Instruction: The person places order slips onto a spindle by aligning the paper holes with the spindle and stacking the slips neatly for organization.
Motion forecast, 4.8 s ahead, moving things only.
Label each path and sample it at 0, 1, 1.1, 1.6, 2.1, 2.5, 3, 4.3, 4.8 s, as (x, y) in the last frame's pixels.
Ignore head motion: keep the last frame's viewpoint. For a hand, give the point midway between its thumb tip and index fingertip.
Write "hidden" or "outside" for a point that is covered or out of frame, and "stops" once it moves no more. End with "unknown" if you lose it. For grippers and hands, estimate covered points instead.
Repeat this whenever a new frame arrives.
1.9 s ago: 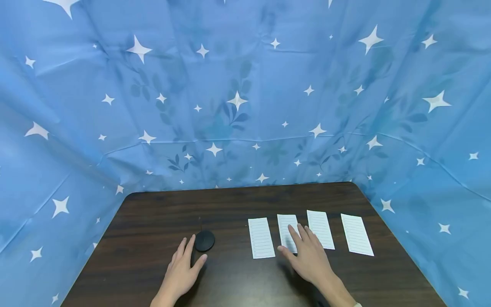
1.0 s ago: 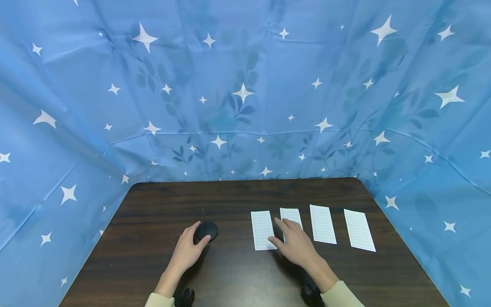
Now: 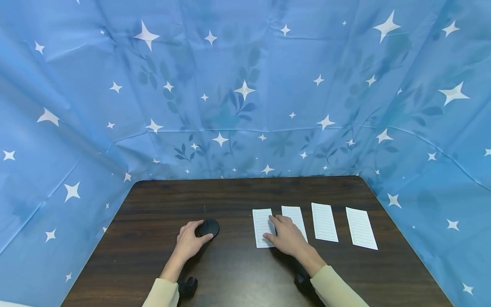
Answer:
white lined order slip: (263, 228) (263, 228) (263, 229) (258, 230) (259, 229) (259, 228) (259, 225) (255, 220) (251, 219)
right hand: (271, 227) (270, 233) (270, 234) (267, 233) (269, 231) (269, 228) (268, 224) (264, 220) (261, 218)

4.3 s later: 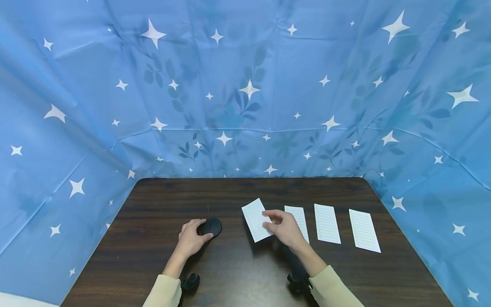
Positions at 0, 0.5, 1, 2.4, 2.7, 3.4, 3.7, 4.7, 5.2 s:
white lined order slip: (258, 220) (254, 219) (252, 218) (245, 212) (243, 211) (237, 212) (233, 212) (226, 214) (223, 215)
left hand: (211, 228) (211, 228) (211, 228) (211, 228) (211, 228) (211, 228) (210, 226) (203, 205) (206, 202)
right hand: (267, 220) (264, 219) (262, 217) (256, 211) (254, 210) (247, 210) (243, 211) (236, 212) (232, 213)

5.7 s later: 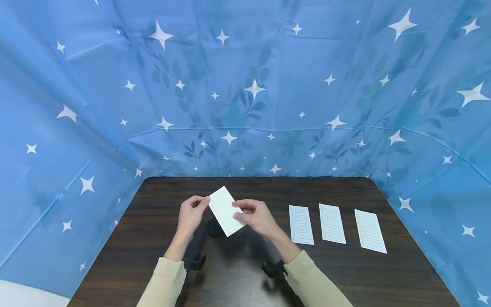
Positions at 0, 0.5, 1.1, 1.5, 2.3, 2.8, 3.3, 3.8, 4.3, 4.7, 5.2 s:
white lined order slip: (226, 211) (226, 213) (226, 213) (225, 214) (226, 222) (227, 225) (227, 229) (228, 232) stops
left hand: (212, 200) (211, 200) (212, 202) (211, 203) (212, 210) (213, 214) (214, 216) (214, 219) (214, 221) stops
right hand: (237, 212) (238, 214) (238, 217) (238, 218) (238, 224) (238, 228) (238, 230) (238, 233) stops

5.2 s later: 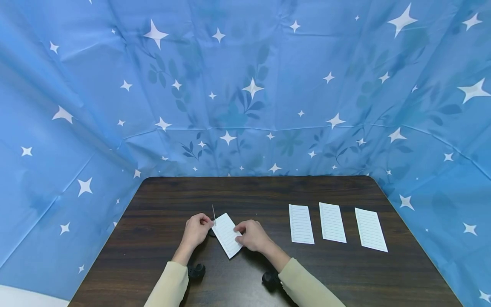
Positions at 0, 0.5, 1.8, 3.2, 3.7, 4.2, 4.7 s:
right hand: (239, 236) (240, 237) (252, 235) (282, 226) (290, 223) (301, 222) (309, 225)

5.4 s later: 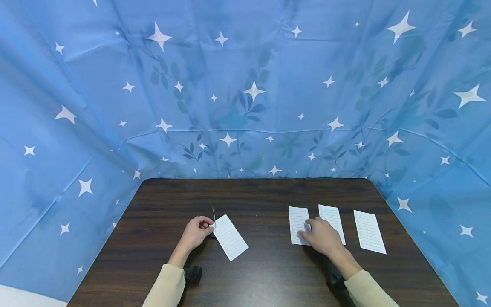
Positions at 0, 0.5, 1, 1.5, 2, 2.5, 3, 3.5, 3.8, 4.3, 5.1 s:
white lined order slip: (300, 225) (300, 225) (298, 227) (295, 227) (292, 227) (291, 228) (289, 226) (286, 224) (282, 224) (279, 222) (276, 221)
right hand: (308, 230) (306, 234) (305, 234) (303, 232) (302, 231) (300, 229) (300, 228) (297, 227) (293, 226) (290, 225) (285, 224)

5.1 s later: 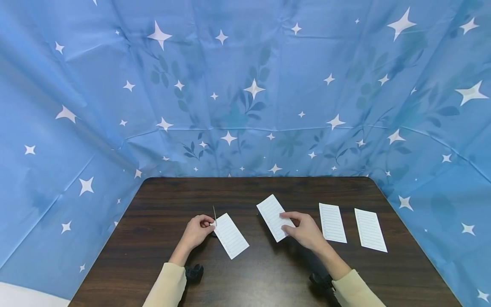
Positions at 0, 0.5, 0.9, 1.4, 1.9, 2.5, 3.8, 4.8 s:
white lined order slip: (275, 217) (271, 216) (269, 214) (264, 211) (259, 209) (250, 208) (237, 209) (232, 209)
left hand: (217, 226) (216, 226) (216, 227) (216, 226) (216, 226) (216, 226) (214, 223) (212, 199)
right hand: (285, 222) (282, 221) (280, 219) (275, 217) (269, 215) (261, 213) (248, 214) (244, 214)

